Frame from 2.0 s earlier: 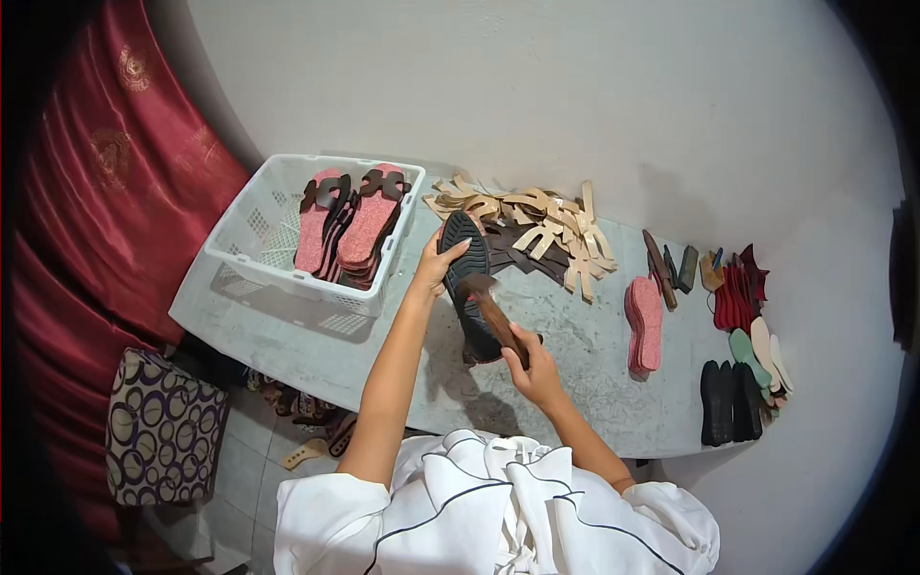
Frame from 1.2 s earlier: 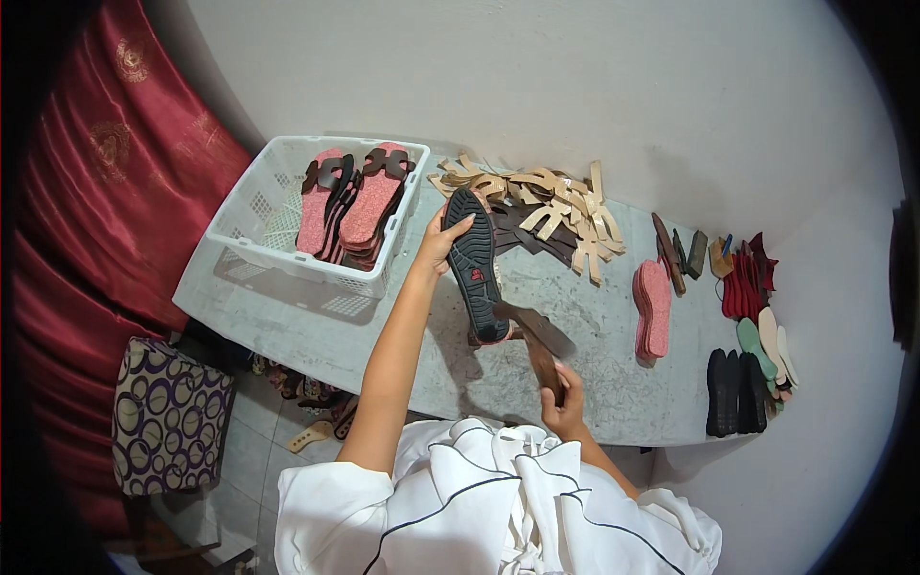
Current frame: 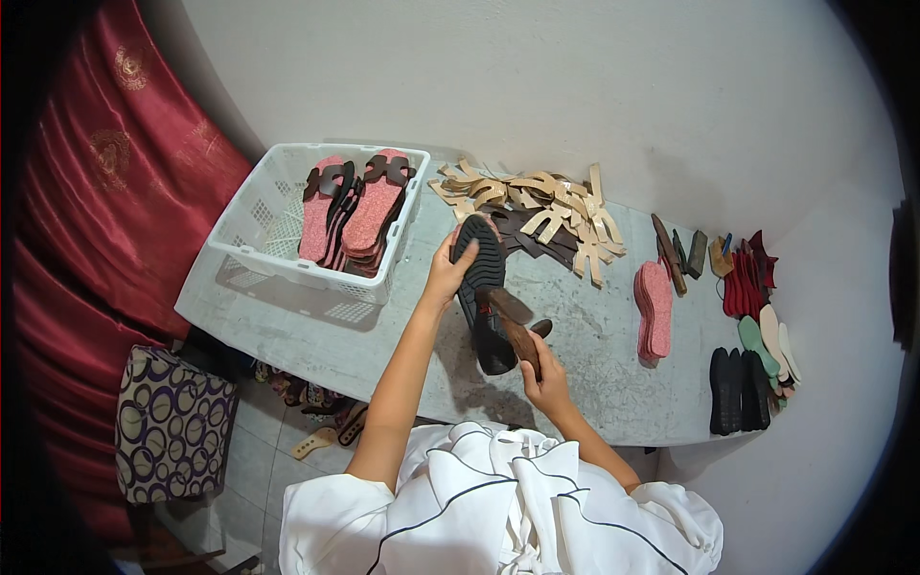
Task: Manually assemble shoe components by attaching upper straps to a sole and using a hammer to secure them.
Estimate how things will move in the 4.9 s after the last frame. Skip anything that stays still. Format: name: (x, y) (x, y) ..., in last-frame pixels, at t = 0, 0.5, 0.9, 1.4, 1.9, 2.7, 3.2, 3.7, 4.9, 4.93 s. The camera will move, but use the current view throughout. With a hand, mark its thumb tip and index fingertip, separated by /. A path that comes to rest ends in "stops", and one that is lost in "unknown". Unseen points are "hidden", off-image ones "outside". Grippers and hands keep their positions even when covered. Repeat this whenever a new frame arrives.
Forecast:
pink sandal with black sole and brown strap: (484, 292) (487, 296) (485, 298) (484, 296) (481, 297) (446, 315) (414, 310) (337, 298) (329, 211) (330, 211)
wooden-handled hammer: (519, 338) (527, 325) (512, 282) (585, 357) (563, 380) stops
left hand: (475, 241)/(473, 226) (462, 235)/(472, 227) (463, 237)/(474, 232) (460, 232)/(479, 232) (455, 233)/(475, 234) (393, 262)/(404, 252) (343, 274)/(369, 251) (297, 241)/(331, 217) (328, 177)/(330, 174) (333, 178)/(337, 174)
right hand: (522, 364)/(531, 335) (527, 353)/(541, 321) (514, 313)/(525, 283) (577, 382)/(596, 367) (558, 409)/(568, 386) (476, 383)/(495, 335) (456, 377)/(469, 330) (385, 372)/(394, 320) (319, 255)/(338, 239) (323, 255)/(342, 240)

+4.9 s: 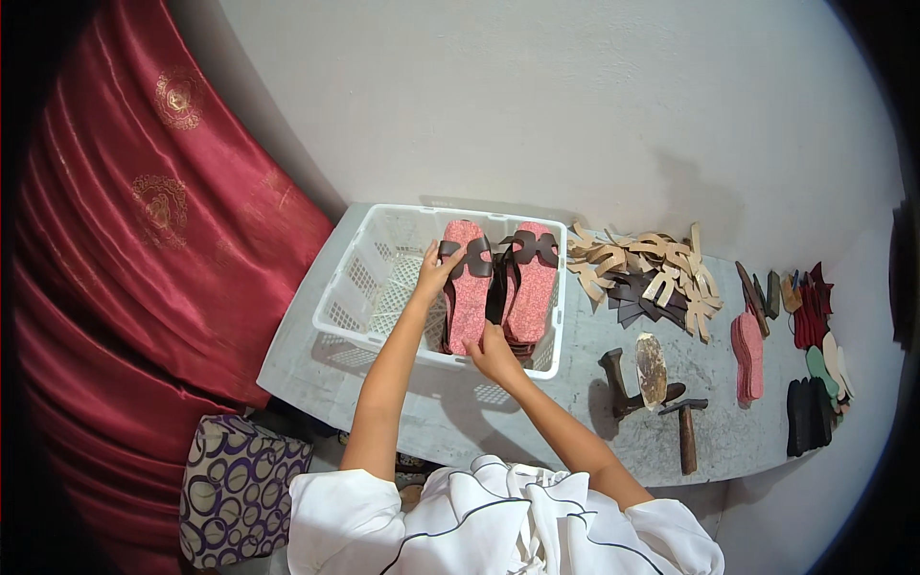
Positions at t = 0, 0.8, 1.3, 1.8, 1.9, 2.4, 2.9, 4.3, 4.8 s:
pink patterned insole with tan underside: (752, 355) (752, 355) (752, 355) (752, 355) (752, 355) (752, 355) (753, 362) (633, 332) (635, 331)
dark brown H-shaped strap: hidden hidden hidden hidden hidden hidden hidden (688, 310) (652, 309)
left hand: (467, 251)/(465, 244) (471, 251)/(468, 244) (464, 270)/(446, 268) (563, 313)/(547, 277) (593, 324)/(582, 289) (706, 377)/(709, 348) (723, 398)/(723, 376) (639, 338)/(632, 320) (642, 341)/(616, 317)
right hand: (470, 339)/(486, 320) (469, 338)/(489, 317) (474, 352)/(492, 326) (577, 374)/(576, 346) (610, 378)/(609, 351) (724, 388)/(722, 377) (740, 394)/(760, 389) (675, 384)/(674, 375) (637, 340)/(636, 322)

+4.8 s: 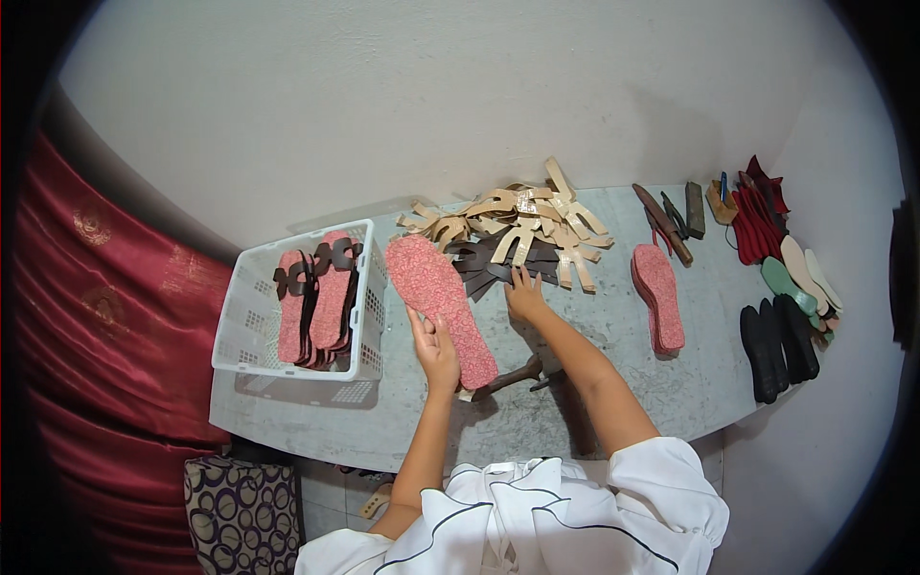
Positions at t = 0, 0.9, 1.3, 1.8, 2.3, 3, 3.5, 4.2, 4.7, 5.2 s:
pink patterned insole with tan underside: (444, 309) (470, 306) (518, 346) (546, 383) (524, 374) (518, 373) (510, 370) (504, 386) stops
dark brown H-shaped strap: (503, 270) (546, 309) (564, 333) (559, 354) (522, 329) (515, 332) (515, 341) (501, 360) (496, 361) (492, 362)
left hand: (443, 320)/(410, 301) (466, 319)/(440, 291) (510, 359)/(502, 321) (534, 396)/(536, 361) (513, 388)/(504, 350) (506, 388)/(496, 351) (503, 387)/(490, 347) (479, 369)/(519, 365) (478, 373)/(524, 371) (476, 372)/(516, 371)
right hand: (511, 304)/(508, 285) (579, 279)/(564, 277) (599, 308)/(584, 296) (563, 317)/(560, 287) (602, 344)/(602, 323) (591, 359)/(589, 356) (591, 369)/(590, 364) (577, 376)/(575, 372) stops

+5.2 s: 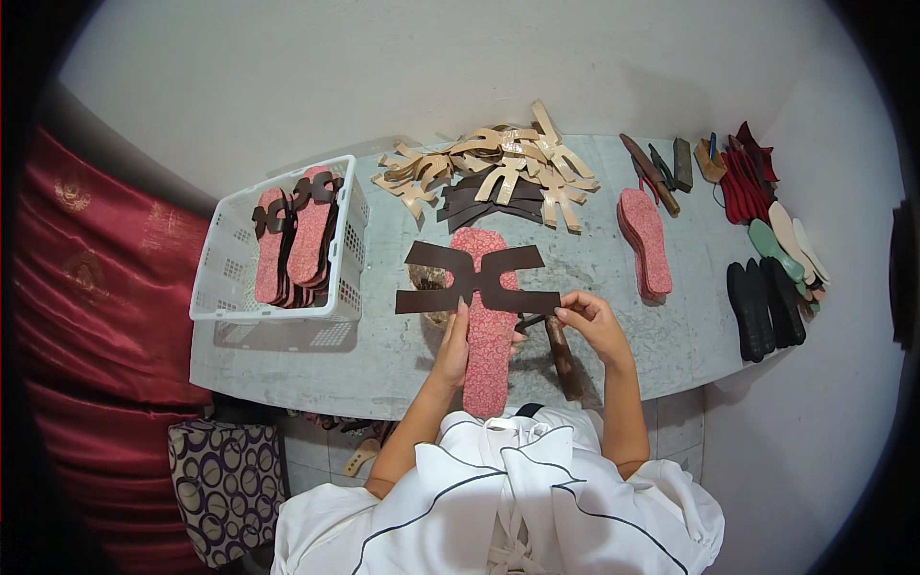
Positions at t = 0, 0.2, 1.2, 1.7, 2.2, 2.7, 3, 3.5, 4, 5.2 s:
pink patterned insole with tan underside: (487, 322) (486, 322) (487, 324) (481, 320) (443, 317) (451, 318) stops
dark brown H-shaped strap: (477, 280) (479, 282) (479, 284) (473, 282) (435, 285) (447, 274) stops
left hand: (459, 301)/(501, 302) (462, 301)/(500, 303) (466, 305)/(500, 305) (462, 305)/(476, 288) (421, 358)/(419, 279) (451, 314)/(440, 287) (443, 310)/(443, 284) (444, 310)/(445, 285) (441, 308)/(407, 284) (423, 289)/(410, 278)
right hand: (560, 314)/(559, 310) (561, 314)/(560, 310) (562, 312)/(559, 300) (489, 341)/(486, 298) (445, 350)/(443, 292) (459, 312)/(450, 292) (467, 307)/(460, 295) (467, 311)/(470, 301) (463, 313)/(472, 288) (460, 309)/(466, 292)

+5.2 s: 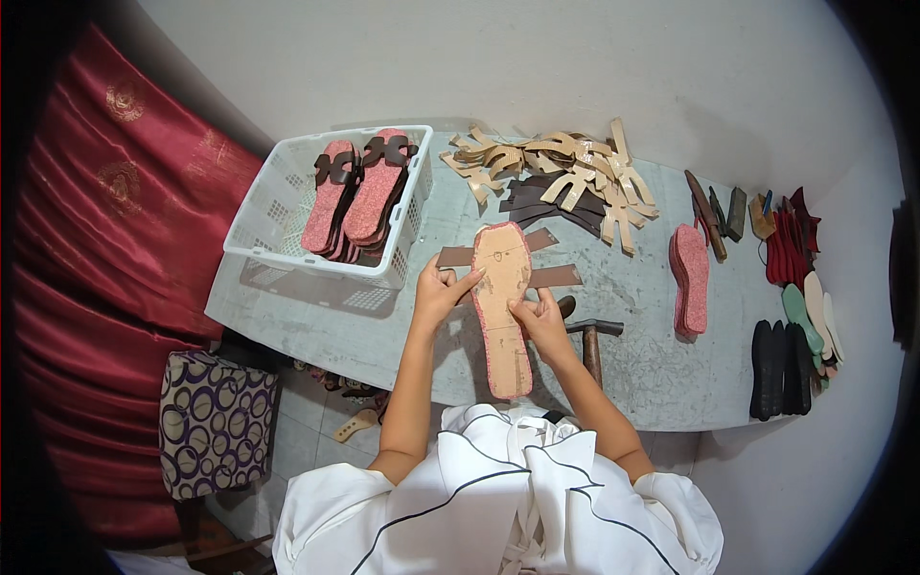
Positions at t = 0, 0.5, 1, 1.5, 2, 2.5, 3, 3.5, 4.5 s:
left hand: (481, 273)/(469, 260) (476, 270)/(466, 258) (482, 273)/(475, 254) (497, 278)/(474, 250) (481, 266)/(477, 261) (492, 270)/(483, 256) stops
right hand: (513, 302)/(520, 287) (511, 303)/(519, 284) (508, 304)/(517, 286) (507, 306)/(516, 284) (507, 305)/(515, 284) (509, 305)/(514, 286) (543, 292)/(545, 277) (547, 239)/(545, 246) (552, 252)/(556, 264)

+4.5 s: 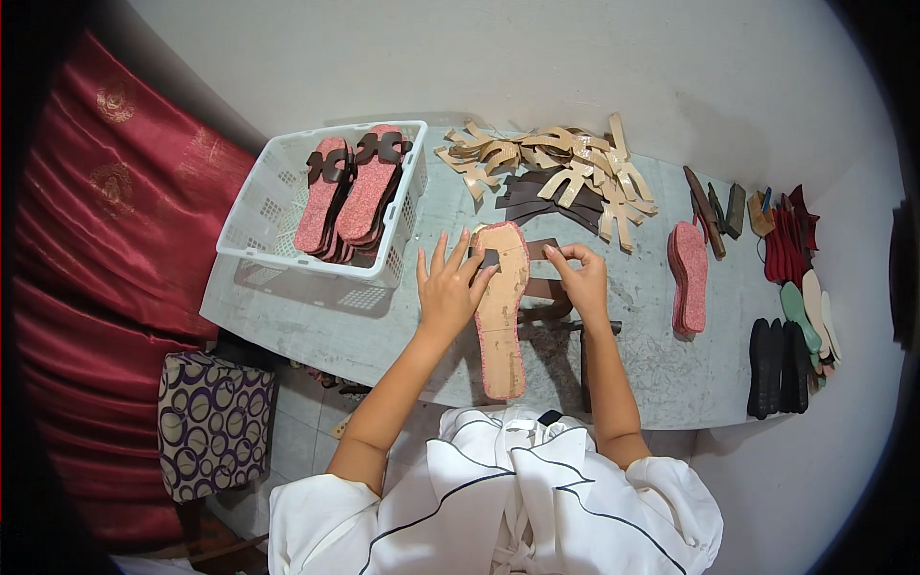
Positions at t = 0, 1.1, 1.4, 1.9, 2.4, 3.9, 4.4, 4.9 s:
left hand: (493, 273)/(481, 255) (495, 272)/(481, 257) (493, 272)/(482, 253) (488, 270)/(483, 253) (482, 269)/(481, 250) (477, 281)/(501, 260) (480, 288)/(500, 258) (480, 290)/(499, 260)
right hand: (550, 250)/(554, 262) (510, 262)/(523, 268) (507, 264)/(519, 270) (504, 263)/(515, 272) (501, 267)/(513, 269) (507, 302)/(514, 274) (554, 289)/(562, 306) (561, 286)/(568, 304)

